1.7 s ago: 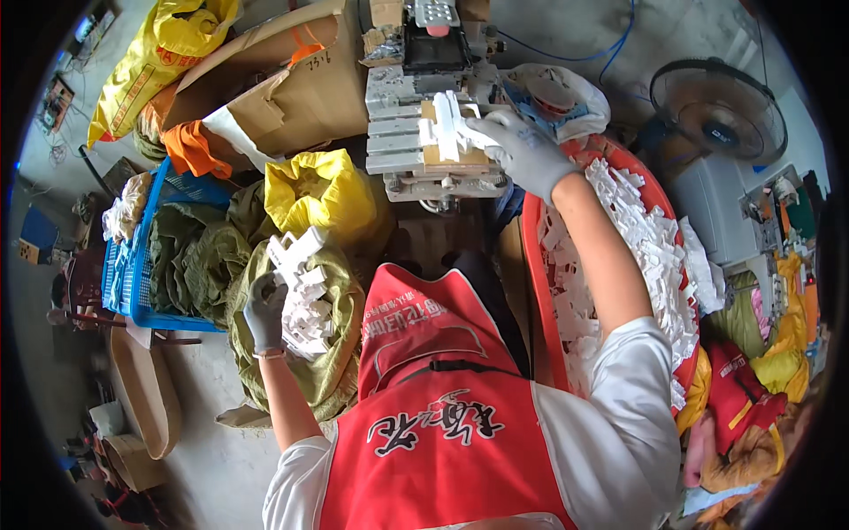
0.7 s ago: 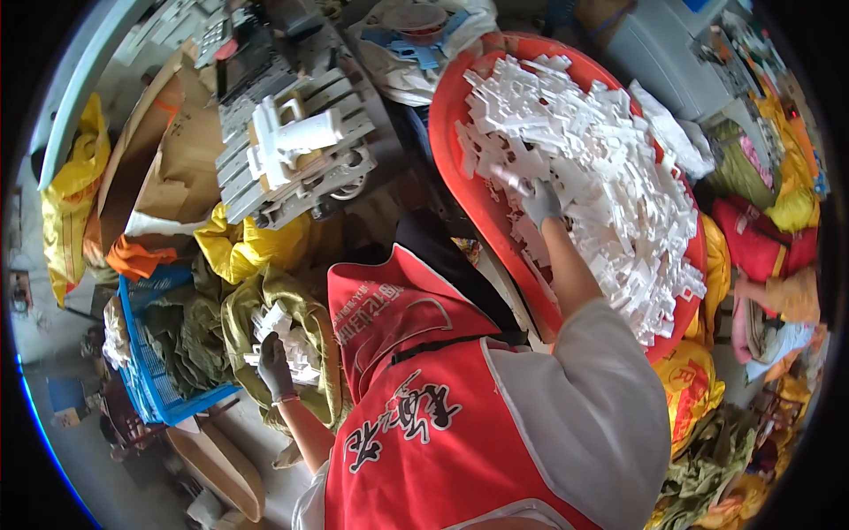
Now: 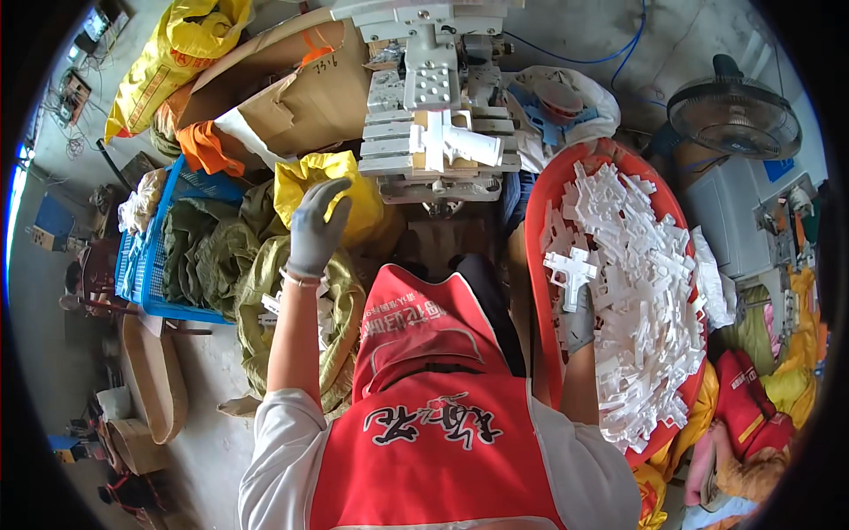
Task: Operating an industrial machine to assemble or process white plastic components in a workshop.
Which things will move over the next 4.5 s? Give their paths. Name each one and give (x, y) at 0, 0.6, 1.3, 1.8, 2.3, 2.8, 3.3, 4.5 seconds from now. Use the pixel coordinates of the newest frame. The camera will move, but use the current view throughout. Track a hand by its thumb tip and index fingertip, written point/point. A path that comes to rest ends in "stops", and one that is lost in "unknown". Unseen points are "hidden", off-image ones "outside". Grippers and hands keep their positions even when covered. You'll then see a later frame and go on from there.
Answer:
white plastic toy pistol: (451, 142) (451, 142) (290, 257) hidden hidden hidden hidden hidden
white plastic toy pistol: (572, 272) (582, 263) (445, 131) (450, 139) (450, 139) (450, 139) (450, 139) (299, 250)
white plastic toy pistol: hidden hidden hidden hidden hidden (593, 292) (589, 264) (443, 136)
left hand: (344, 201)/(344, 185) (413, 151)/(413, 121) (280, 287)/(270, 277) (267, 315)/(264, 307) (316, 292)/(316, 284) (313, 295)/(313, 287) (352, 183)/(351, 162) (289, 279)/(274, 261)
right hand: (586, 283)/(571, 279) (591, 284)/(583, 270) (489, 152)/(468, 127) (596, 266)/(596, 253) (558, 302)/(562, 296) (578, 317)/(580, 294) (592, 287)/(583, 282) (490, 163)/(473, 132)

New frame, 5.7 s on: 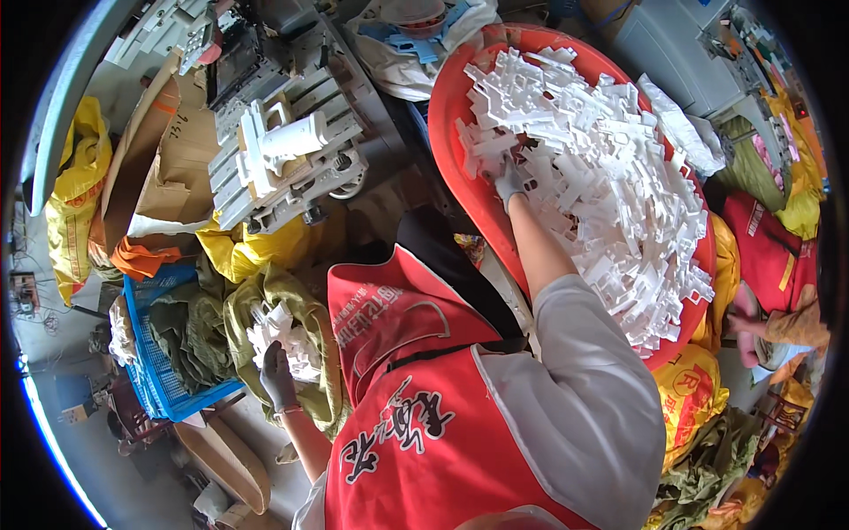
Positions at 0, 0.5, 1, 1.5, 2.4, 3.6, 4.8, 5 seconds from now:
white plastic toy pistol: (277, 143) (277, 143) (277, 143) (277, 143) (235, 289) hidden hidden hidden
white plastic toy pistol: hidden (496, 173) (546, 163) (527, 121) (331, 111) (276, 139) (324, 110) (284, 152)
white plastic toy pistol: hidden hidden hidden hidden hidden (558, 183) (495, 114) (339, 102)
left hand: (279, 351)/(275, 342) (283, 339)/(279, 330) (229, 233)/(221, 217) (260, 169)/(248, 148) (245, 320)/(236, 312) (268, 337)/(267, 329) (251, 175)/(241, 151) (232, 225)/(216, 208)
right hand: (486, 170)/(504, 150) (508, 181)/(512, 173) (557, 187)/(546, 175) (527, 160)/(521, 135) (338, 139)/(305, 124) (559, 196)/(564, 184) (522, 146)/(512, 126) (397, 123)/(386, 89)

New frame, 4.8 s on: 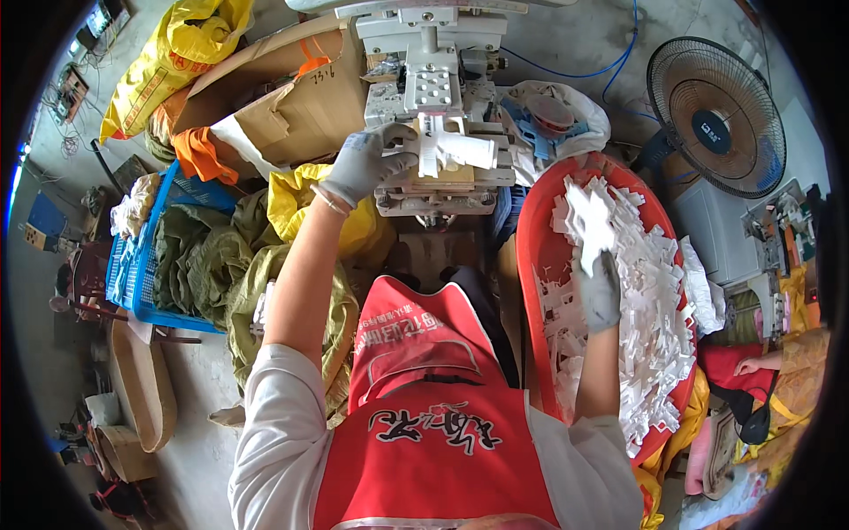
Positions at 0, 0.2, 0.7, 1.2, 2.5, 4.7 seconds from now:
white plastic toy pistol: (448, 147) (396, 159) (303, 264) hidden hidden hidden
white plastic toy pistol: (592, 223) (517, 157) (455, 155) (454, 159) (454, 159) hidden
white plastic toy pistol: hidden hidden hidden hidden (572, 296) (454, 151)
left hand: (408, 160)/(410, 136) (360, 186)/(355, 163) (287, 295)/(281, 284) (266, 314)/(263, 305) (330, 252)/(330, 239) (278, 320)/(271, 310)
right hand: (595, 253)/(591, 236) (538, 194)/(541, 167) (505, 173)/(501, 151) (545, 311)/(545, 302) (570, 320)/(579, 299) (582, 307)/(587, 297)

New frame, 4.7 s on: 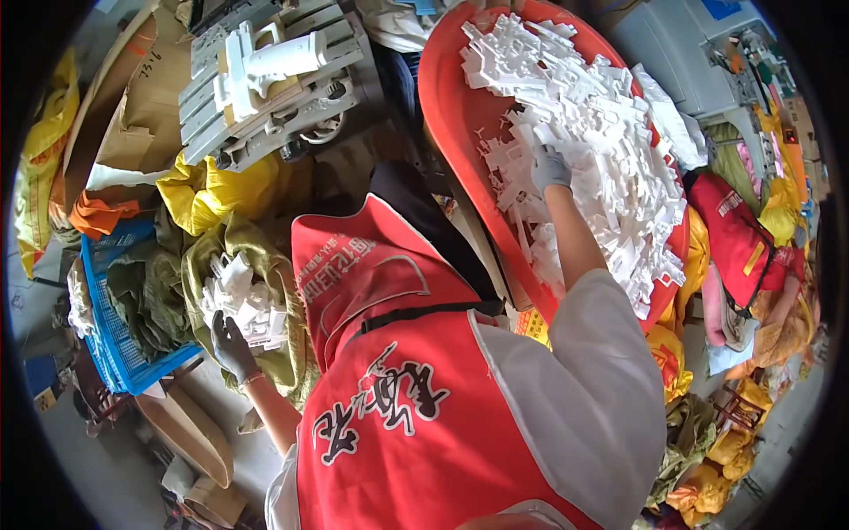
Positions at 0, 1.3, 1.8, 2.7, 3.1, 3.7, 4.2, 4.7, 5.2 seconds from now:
white plastic toy pistol: (263, 66) (263, 66) (263, 66) (166, 109) (176, 253) (241, 296) hidden hidden hidden
white plastic toy pistol: (539, 139) (543, 152) (540, 168) (287, 33) (249, 69) stops
left hand: (227, 321)/(218, 314) (247, 273)/(246, 278) (223, 209)/(229, 195) (163, 155)/(154, 145) (188, 288)/(179, 278) (229, 292)/(223, 286) (228, 258)/(226, 255) (230, 274)/(237, 276) (241, 282)/(244, 271)
right hand: (534, 159)/(537, 147) (558, 136)/(560, 134) (550, 190)/(548, 169) (364, 46)/(348, 10) (326, 53)/(283, 40) (389, 225)/(378, 216) (514, 235)/(514, 226) (516, 146)/(512, 127) (544, 154)/(529, 139)

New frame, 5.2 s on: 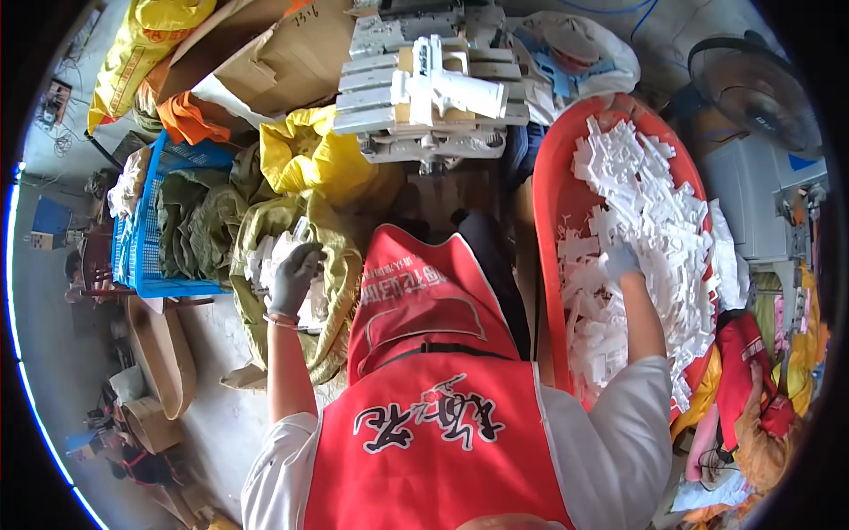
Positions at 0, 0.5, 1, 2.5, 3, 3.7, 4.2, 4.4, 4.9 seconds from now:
white plastic toy pistol: (442, 86) (442, 86) (349, 80) hidden hidden hidden hidden hidden hidden
white plastic toy pistol: hidden (625, 256) (524, 88) (444, 88) stops
olive green woven sack: (296, 285) (296, 285) (296, 285) (304, 289) (308, 299) (284, 287) stops
left hand: (313, 254)/(319, 246) (371, 100)/(374, 77) (322, 120)/(314, 98) (259, 326)/(257, 328) (232, 359)/(231, 356) (205, 263)/(203, 257) (242, 252)/(245, 245) (262, 221)/(262, 210) (356, 115)/(359, 88)
right hand: (611, 261)/(605, 242) (634, 283)/(630, 263) (575, 136)/(569, 109) (346, 226)/(359, 207) (377, 222)/(374, 218) (570, 286)/(570, 280) (593, 280)/(598, 275) (579, 296)/(578, 280) (605, 272)/(608, 255)

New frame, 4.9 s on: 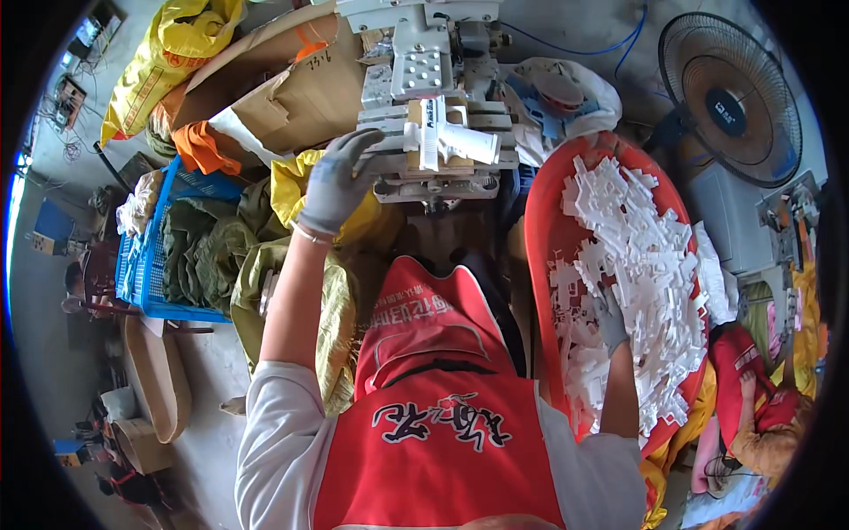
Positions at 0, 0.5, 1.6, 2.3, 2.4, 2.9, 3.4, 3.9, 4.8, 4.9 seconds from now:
white plastic toy pistol: (447, 138) (447, 138) (274, 269) hidden hidden hidden hidden hidden hidden hidden
white plastic toy pistol: (590, 268) (582, 264) (455, 137) (446, 135) (446, 135) (446, 135) (446, 135) (388, 119) hidden hidden
white plastic toy pistol: hidden hidden hidden hidden (571, 305) (582, 284) (591, 262) (524, 139) (400, 115) (400, 115)
left hand: (373, 158)/(377, 133) (413, 151)/(407, 116) (261, 297)/(254, 287) (306, 280)/(306, 270) (311, 280)/(311, 270) (320, 285)/(322, 276) (384, 163)/(383, 140) (355, 148)/(352, 131) (254, 312)/(250, 304) (260, 303)/(256, 296)
right hand: (596, 300)/(598, 284) (592, 287)/(585, 273) (517, 166)/(511, 136) (568, 316)/(574, 313) (578, 299)/(581, 292) (557, 297)/(575, 281) (591, 284)/(596, 273) (548, 188)/(548, 154) (614, 356)/(632, 350) (636, 391)/(651, 394)

